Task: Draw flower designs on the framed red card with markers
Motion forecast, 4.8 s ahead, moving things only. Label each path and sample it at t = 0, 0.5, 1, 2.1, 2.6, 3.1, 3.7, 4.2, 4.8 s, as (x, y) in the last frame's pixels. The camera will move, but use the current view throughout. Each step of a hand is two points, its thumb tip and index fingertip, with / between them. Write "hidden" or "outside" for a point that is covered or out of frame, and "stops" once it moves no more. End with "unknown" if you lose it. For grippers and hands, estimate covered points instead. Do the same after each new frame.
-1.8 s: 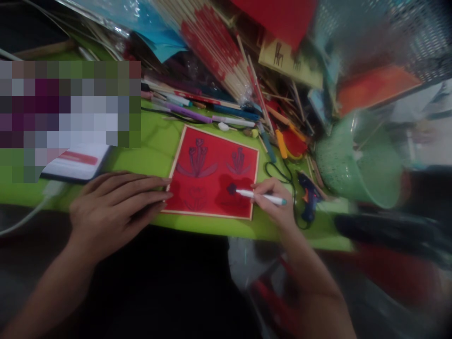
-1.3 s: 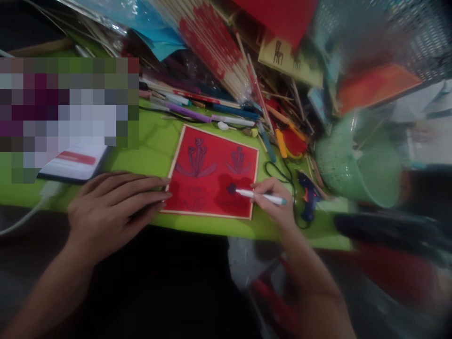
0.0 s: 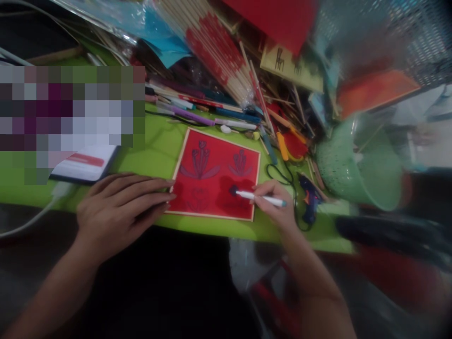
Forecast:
white marker with teal end: (260, 199) (259, 198) (259, 199) (265, 196) (265, 195) (273, 193) (272, 192) (272, 193) (269, 195)
right hand: (253, 197)/(255, 197) (252, 197)/(254, 197) (252, 197)/(254, 197) (258, 192)/(262, 194) (259, 191)/(263, 193) (267, 187)/(271, 192) (266, 187)/(271, 191) (265, 188)/(270, 193) (263, 190)/(267, 195)

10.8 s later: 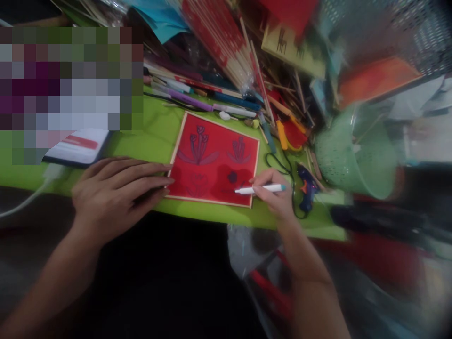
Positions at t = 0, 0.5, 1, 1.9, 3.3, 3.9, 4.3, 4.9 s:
right hand: (253, 186)/(256, 188) (249, 188)/(253, 191) (244, 191)/(248, 191) (248, 189)/(254, 191) (254, 187)/(256, 188) (248, 190)/(251, 190) stops

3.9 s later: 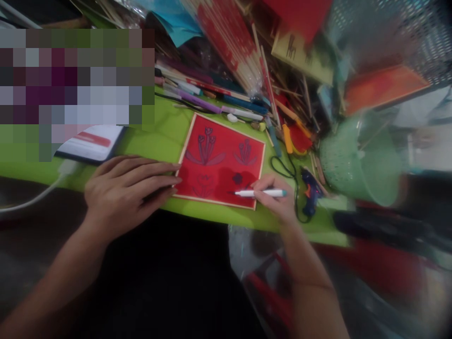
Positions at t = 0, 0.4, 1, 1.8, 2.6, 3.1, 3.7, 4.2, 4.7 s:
right hand: (253, 192)/(257, 192) (249, 194)/(253, 193) (252, 193)/(257, 194) (252, 193)/(256, 194) (255, 192)/(260, 193) (258, 191)/(262, 193) (250, 195)/(254, 194) (258, 193)/(262, 195) (262, 190)/(265, 193)

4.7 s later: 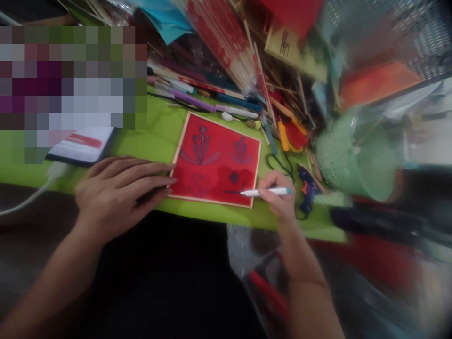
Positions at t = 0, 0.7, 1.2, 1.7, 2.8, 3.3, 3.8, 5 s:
white marker with teal end: (266, 192) (270, 191) (273, 181) (277, 170) (276, 166) (275, 165) (272, 152) (251, 144)
left hand: (166, 184)/(172, 179) (165, 184)/(171, 179) (164, 182)/(172, 177) (164, 178)/(173, 165) (193, 136)/(187, 118) (197, 118)/(188, 100) (194, 115)/(184, 97) (192, 119)/(182, 105)
right hand: (258, 189)/(261, 192) (265, 185)/(267, 190) (271, 178)/(269, 178) (271, 169)/(266, 162) (267, 167)/(266, 157) (268, 166)/(266, 156) (263, 154)/(263, 143) (252, 148)/(239, 135)

